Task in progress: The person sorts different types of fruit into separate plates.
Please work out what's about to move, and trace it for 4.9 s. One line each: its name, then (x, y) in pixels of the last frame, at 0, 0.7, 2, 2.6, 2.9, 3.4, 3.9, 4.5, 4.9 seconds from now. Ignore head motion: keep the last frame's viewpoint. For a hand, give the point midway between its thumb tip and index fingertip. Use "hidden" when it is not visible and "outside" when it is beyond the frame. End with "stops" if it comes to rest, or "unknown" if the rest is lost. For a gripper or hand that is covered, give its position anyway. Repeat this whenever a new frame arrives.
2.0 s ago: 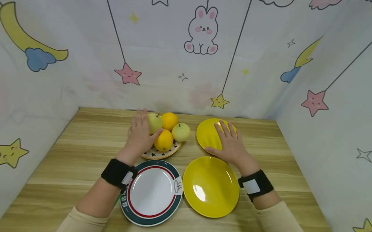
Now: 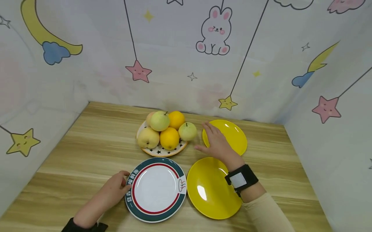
green pear: (188, 131) (187, 131) (186, 133) (175, 144) (166, 151) (159, 167) (158, 175) stops
right hand: (195, 135) (183, 129) (180, 133) (168, 144) (159, 152) (152, 168) (150, 175) stops

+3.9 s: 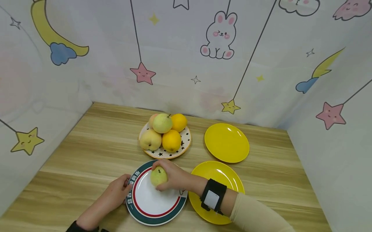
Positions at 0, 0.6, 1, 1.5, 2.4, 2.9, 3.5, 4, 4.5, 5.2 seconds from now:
green pear: (163, 123) (163, 123) (163, 123) (163, 123) (163, 123) (163, 123) (163, 123) (162, 122) (162, 122) (172, 123)
right hand: (151, 177) (153, 178) (153, 178) (153, 177) (165, 132) (169, 115) (161, 108) (156, 115) (156, 118) (165, 120)

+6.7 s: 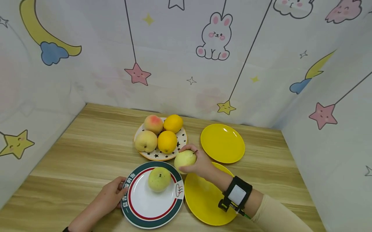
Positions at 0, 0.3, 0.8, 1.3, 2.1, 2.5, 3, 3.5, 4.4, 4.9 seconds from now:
green pear: (185, 161) (182, 172) (176, 182) (165, 189) (162, 195) (161, 196) (162, 196) (165, 194) stops
right hand: (177, 158) (173, 169) (167, 180) (157, 189) (152, 196) (152, 197) (152, 199) (165, 186) (232, 174) (234, 187)

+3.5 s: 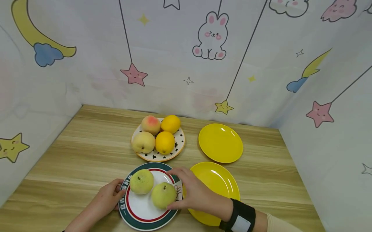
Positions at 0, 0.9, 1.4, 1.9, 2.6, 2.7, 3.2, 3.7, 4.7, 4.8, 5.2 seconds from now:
left hand: (124, 185) (125, 184) (125, 184) (125, 184) (124, 184) (124, 184) (125, 182) (123, 158) (153, 138) (154, 138) (156, 139)
right hand: (163, 187) (230, 174) (233, 187) stops

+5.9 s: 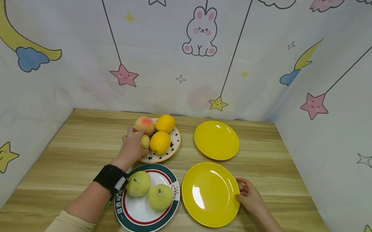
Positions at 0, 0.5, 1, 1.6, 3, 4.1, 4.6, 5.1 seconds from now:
pale yellow peach: (142, 142) (142, 140) (148, 135) (168, 132) (214, 154) (226, 192) (225, 197) (223, 197)
left hand: (146, 142) (146, 141) (152, 136) (172, 133) (216, 158) (228, 197) (226, 201) (224, 199)

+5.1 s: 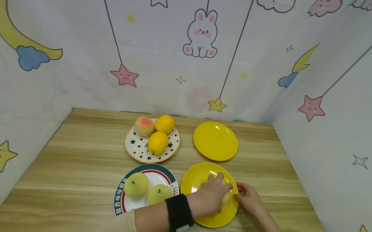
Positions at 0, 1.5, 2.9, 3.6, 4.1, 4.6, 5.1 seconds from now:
left hand: (223, 199) (233, 182) (180, 121) (160, 114) (152, 114) (150, 120) (152, 121)

